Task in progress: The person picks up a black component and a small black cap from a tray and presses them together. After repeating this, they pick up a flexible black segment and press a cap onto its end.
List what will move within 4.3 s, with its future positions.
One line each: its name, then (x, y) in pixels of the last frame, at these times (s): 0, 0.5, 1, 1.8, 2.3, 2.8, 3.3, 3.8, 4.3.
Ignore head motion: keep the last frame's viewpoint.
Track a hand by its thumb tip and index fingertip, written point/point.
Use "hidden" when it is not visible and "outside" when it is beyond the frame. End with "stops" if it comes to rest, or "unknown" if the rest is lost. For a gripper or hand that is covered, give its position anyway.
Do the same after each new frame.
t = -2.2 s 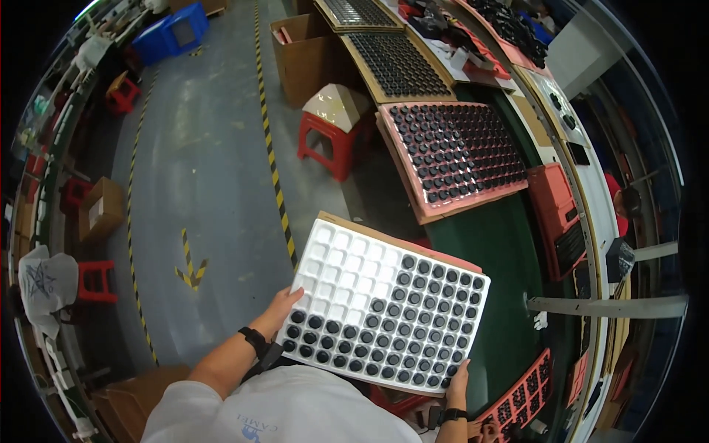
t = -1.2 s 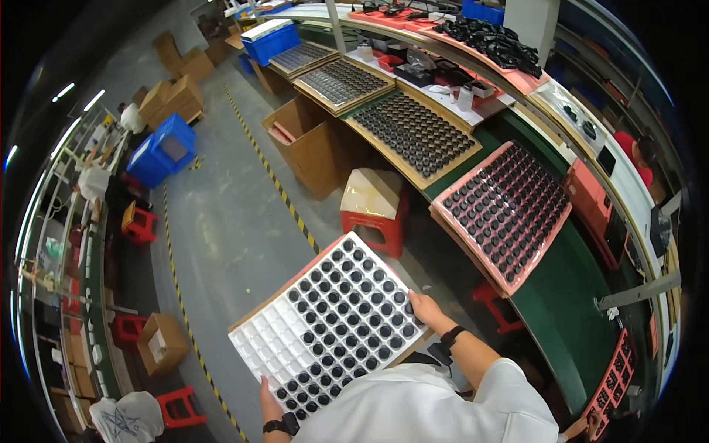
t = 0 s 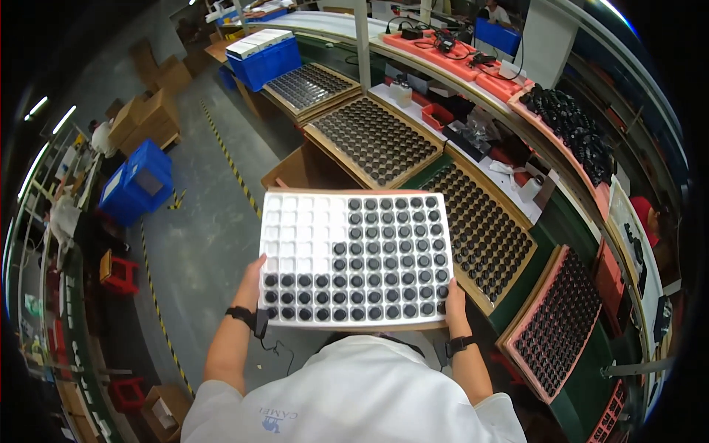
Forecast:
white tray of black components: (354, 260) (375, 158) (372, 131) (373, 133) (385, 140) (387, 131) stops
left hand: (264, 255)/(278, 257) (309, 147)/(318, 155) (325, 120)/(328, 130) (332, 123)/(327, 127) (331, 121)/(331, 129) (323, 122)/(319, 110) (344, 145)/(340, 136) (422, 182)/(424, 173) (382, 185)/(382, 181)
right hand: (452, 280)/(441, 284) (451, 230)/(439, 235) (415, 211)/(406, 221) (399, 206)/(402, 210) (392, 204)/(406, 202) (425, 223)/(429, 226) (498, 259)/(499, 259) (573, 201)/(573, 198) (601, 159)/(602, 150)

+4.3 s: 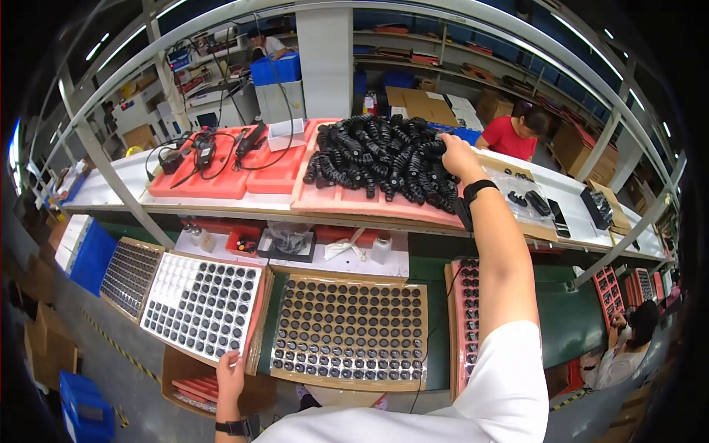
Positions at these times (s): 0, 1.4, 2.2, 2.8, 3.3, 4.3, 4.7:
flexible stack of black caps: (445, 137) (477, 153) (343, 316) (324, 338) (293, 344) (371, 442) outside
left hand: (239, 361)/(237, 354) (248, 358)/(248, 354) (320, 315)/(339, 297) (299, 354)/(307, 317) (279, 335)/(292, 307) (366, 432)/(381, 424) outside/(397, 440)
right hand: (445, 150)/(440, 138) (473, 153)/(478, 147) (350, 326)/(356, 305) (341, 338)/(340, 322) (311, 351)/(312, 341) outside outside

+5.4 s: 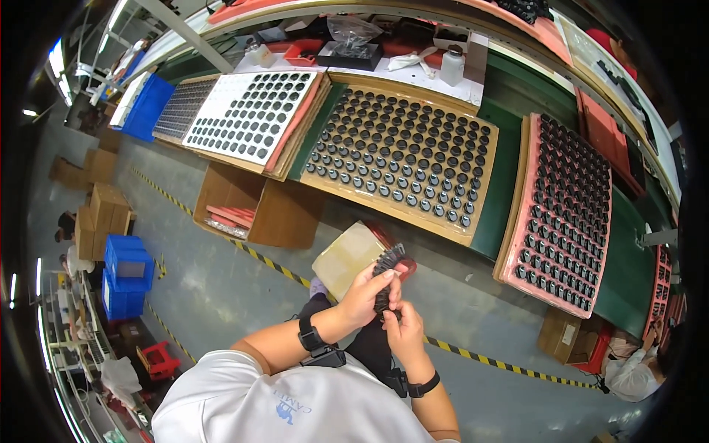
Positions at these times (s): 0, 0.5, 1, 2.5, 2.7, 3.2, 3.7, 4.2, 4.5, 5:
flexible stack of black caps: (383, 279) (334, 218) (307, 177) (344, 206) (345, 205) (297, 183) (297, 181) (326, 183) stops
round black component: hidden hidden hidden hidden hidden hidden (345, 148) (337, 190) stops
small black cap: hidden hidden hidden hidden (363, 196) (351, 152) (345, 144) (340, 188) (353, 192) (345, 193)
left hand: (390, 270)/(403, 271) (332, 203)/(348, 208) (306, 166)/(317, 171) (345, 205)/(356, 215) (345, 200)/(361, 214) (295, 180)/(309, 186) (296, 181)/(306, 182) (337, 197)/(344, 181) (331, 197)/(347, 188) (334, 196)/(348, 188)
right hand: (386, 310)/(391, 309) (339, 251)/(348, 251) (358, 236)/(360, 225) (365, 201)/(362, 193) (373, 197)/(366, 191) (356, 157)/(361, 152) (352, 148)/(355, 141) (347, 196)/(346, 186) (354, 196)/(353, 189) (355, 196)/(360, 184)

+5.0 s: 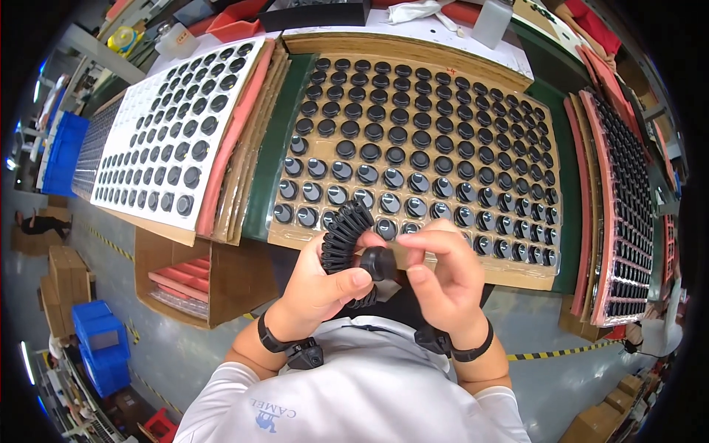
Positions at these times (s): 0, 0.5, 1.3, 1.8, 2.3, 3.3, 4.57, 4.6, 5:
flexible stack of black caps: (341, 240) (341, 244) (338, 247) (331, 243) (307, 243) (296, 250) (310, 247) (311, 247) (334, 246)
round black component: (374, 264) (374, 270) (373, 271) (365, 268) (331, 266) (323, 148) stops
small black cap: (389, 264) (388, 267) (396, 266) (379, 268) (342, 264) (323, 146) stops
round black component: (346, 150) (346, 150) (346, 150) (346, 150) (346, 150) (346, 150) (344, 253) (345, 254) (367, 266)
small black cap: hidden hidden hidden hidden hidden (297, 217) (350, 249) (351, 250) (397, 261)
left hand: (368, 276)/(380, 241) (375, 285)/(373, 244) (371, 285)/(370, 247) (360, 280)/(367, 240) (313, 259)/(347, 239) (279, 223)/(325, 247) (352, 278)/(344, 230) (355, 279)/(347, 232) (361, 279)/(371, 245)
right hand: (417, 268)/(415, 234) (387, 265)/(382, 250) (397, 262)/(388, 241) (384, 285)/(392, 251) (366, 270)/(352, 242) (310, 220)/(316, 212) (360, 261)/(360, 237) (361, 262)/(361, 237) (405, 261)/(392, 244)

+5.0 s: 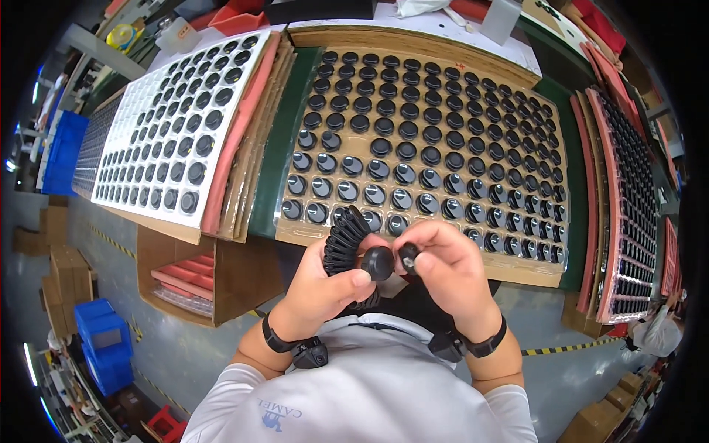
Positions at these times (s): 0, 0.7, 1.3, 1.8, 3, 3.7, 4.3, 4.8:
flexible stack of black caps: (343, 244) (354, 248) (347, 251) (340, 250) (318, 247) (315, 242) (312, 237) (336, 248)
round black component: (378, 264) (389, 275) (384, 272) (377, 270) (360, 147) (353, 145) stops
small black cap: (409, 258) (406, 271) (411, 269) (393, 271) (361, 142) (353, 143) stops
round black component: (381, 147) (381, 147) (381, 147) (381, 147) hidden hidden (369, 200) (371, 262)
small black cap: hidden hidden hidden hidden hidden (363, 164) (377, 196) (382, 263)
left hand: (371, 277)/(380, 242) (384, 286)/(385, 248) (378, 291)/(378, 251) (371, 288)/(374, 247) (298, 225)/(351, 241) unknown
right hand: (416, 258)/(402, 240) (391, 279)/(394, 248) (400, 273)/(396, 253) (404, 268)/(396, 243) (370, 147)/(379, 138) (363, 187)/(363, 172) (389, 209)/(383, 189) (389, 280)/(387, 256)

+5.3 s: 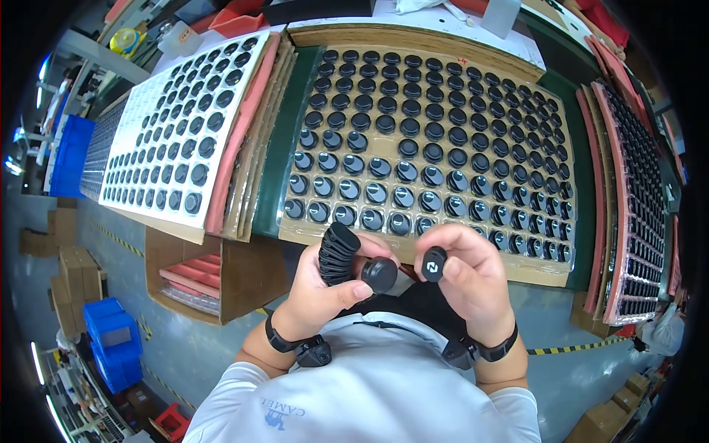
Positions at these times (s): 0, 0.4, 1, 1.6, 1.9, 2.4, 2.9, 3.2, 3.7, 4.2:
flexible stack of black caps: (337, 255) (335, 267) (332, 272) (331, 269) (329, 267) (324, 257) (333, 256) (341, 253) stops
round black component: (379, 274) (382, 276) (378, 282) (375, 278) (372, 277) (361, 267) (385, 160) (393, 148) (386, 148) (386, 148)
small black cap: (433, 264) (423, 275) (402, 279) (390, 278) (386, 274) (375, 268) (393, 155) (395, 143) (385, 146) (385, 146)
small black cap: hidden hidden hidden hidden hidden hidden hidden hidden (349, 221) (420, 149)
left hand: (373, 292)/(384, 252) (383, 299)/(380, 254) (377, 301)/(373, 258) (374, 300)/(370, 259) (373, 298)/(367, 258) (362, 285)/(354, 244) (308, 229)/(370, 249) (319, 221)/(372, 254) (332, 218)/(377, 248) (323, 220)/(370, 248)
right hand: (439, 268)/(422, 239) (442, 278)/(432, 239) (405, 274)/(399, 242) (402, 271)/(391, 250) (402, 267)/(390, 243) (381, 285)/(384, 253) (402, 166)/(399, 146) (402, 147)/(402, 132) (357, 233)/(358, 219) (427, 153)/(427, 137)

